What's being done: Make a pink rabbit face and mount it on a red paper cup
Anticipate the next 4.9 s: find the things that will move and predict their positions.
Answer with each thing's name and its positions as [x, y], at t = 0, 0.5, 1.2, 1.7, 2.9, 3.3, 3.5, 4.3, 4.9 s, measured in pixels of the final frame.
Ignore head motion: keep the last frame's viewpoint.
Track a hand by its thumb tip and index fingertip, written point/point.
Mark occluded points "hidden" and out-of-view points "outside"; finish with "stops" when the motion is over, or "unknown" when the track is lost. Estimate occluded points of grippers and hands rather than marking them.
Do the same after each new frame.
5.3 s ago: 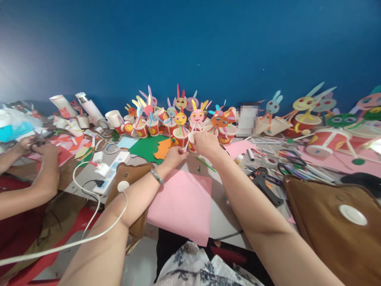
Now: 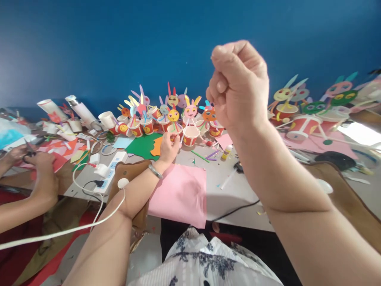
black hot glue gun: [239, 167] [239, 167] [253, 164] [216, 155] [227, 163] stops
left hand: [177, 136]/[176, 137] [185, 142]/[185, 143] [201, 163]/[197, 165] [206, 171]/[209, 165] [215, 170]/[212, 167] [216, 171]/[212, 168] [214, 169]/[210, 168] [215, 171]/[210, 170] [215, 171]/[209, 171]
right hand: [211, 50]/[220, 65] [252, 156]/[259, 163] [256, 181]/[261, 179] [223, 170]/[228, 170] [229, 154]/[227, 158] [231, 154]/[229, 163] [229, 154]/[228, 164] [225, 158]/[226, 166] [228, 156]/[225, 165]

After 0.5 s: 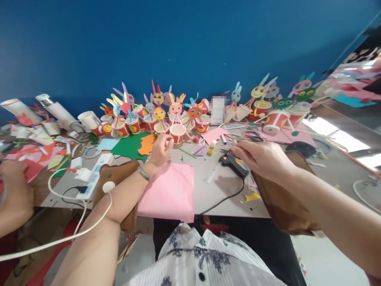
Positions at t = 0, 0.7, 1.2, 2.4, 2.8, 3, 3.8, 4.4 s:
black hot glue gun: [232, 162] [232, 157] [199, 150] [210, 156] stops
left hand: [172, 140]/[172, 141] [188, 159]/[185, 162] [192, 167]/[195, 161] [200, 165]/[198, 163] [201, 166]/[198, 164] [199, 164]/[196, 164] [200, 166]/[196, 165] [200, 166]/[196, 167]
right hand: [233, 149]/[239, 156] [238, 172]/[242, 170] [208, 165]/[213, 164] [212, 149]/[211, 153] [213, 148]/[213, 157] [212, 149]/[213, 159] [209, 153]/[210, 160] [212, 151]/[210, 160]

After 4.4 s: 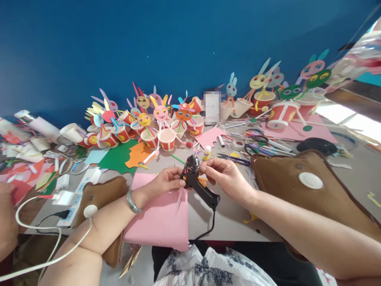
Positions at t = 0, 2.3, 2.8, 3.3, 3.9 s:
black hot glue gun: [195, 178] [192, 190] stops
left hand: [188, 183]/[186, 180] [186, 190]/[190, 187] [184, 188]/[187, 190] stops
right hand: [199, 165]/[200, 173] [203, 166]/[204, 171] [205, 163]/[205, 168] [205, 165]/[205, 168] [205, 160]/[208, 166]

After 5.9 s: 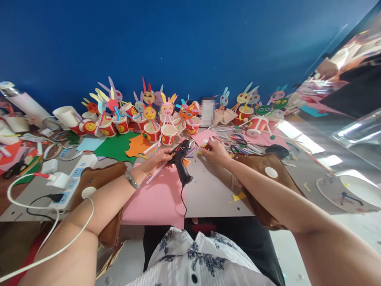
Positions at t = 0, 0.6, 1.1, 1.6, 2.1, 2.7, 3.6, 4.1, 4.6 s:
black hot glue gun: [180, 157] [182, 159] [181, 159] [181, 159] [180, 158] [176, 154] [174, 153] stops
yellow glue stick with white cap: [204, 146] [225, 135] [245, 125] [262, 130] [250, 137] [237, 145] stops
left hand: [174, 157]/[176, 157] [176, 160]/[176, 161] [174, 159]/[176, 160] [175, 159]/[178, 160] [174, 160]/[177, 160] [170, 156]/[172, 153] [169, 153]/[169, 153] [167, 153]/[168, 152] [166, 151]/[168, 149]

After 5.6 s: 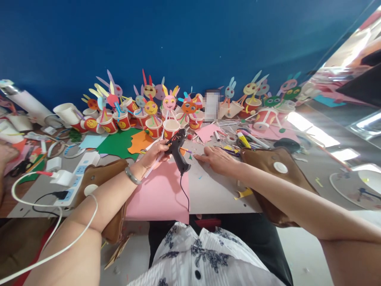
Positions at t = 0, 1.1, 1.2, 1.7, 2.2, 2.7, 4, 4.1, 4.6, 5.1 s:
small pliers with dark purple handles: [230, 152] [230, 152] [230, 152] [230, 152] [230, 152] [230, 152] [230, 152] [230, 152] [223, 149] [222, 141]
right hand: [209, 158]/[195, 157] [196, 158]/[185, 152] [198, 156]/[190, 151] [197, 152]/[194, 149] [207, 155]/[198, 152] [190, 153]/[182, 147] [216, 143]/[209, 143] [218, 143]/[213, 145] [227, 147]/[223, 147] [224, 147]/[225, 147]

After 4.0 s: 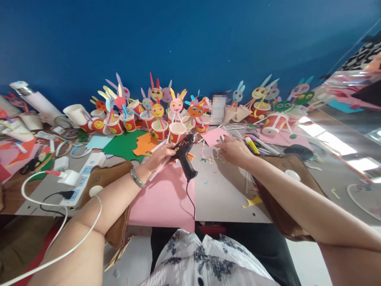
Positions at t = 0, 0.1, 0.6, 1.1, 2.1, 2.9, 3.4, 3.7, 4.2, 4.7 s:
small pliers with dark purple handles: [237, 157] [237, 157] [230, 155] [229, 146] [232, 167] [232, 166] [237, 162] [252, 154] [242, 143] [221, 137]
right hand: [222, 147]/[215, 147] [225, 148]/[219, 150] [234, 152]/[230, 151] [231, 152]/[232, 152] [235, 172]/[229, 166] [236, 170]/[221, 162] [240, 167]/[229, 145] [257, 161]/[253, 157] [244, 144]/[240, 142] [220, 139]/[222, 137]

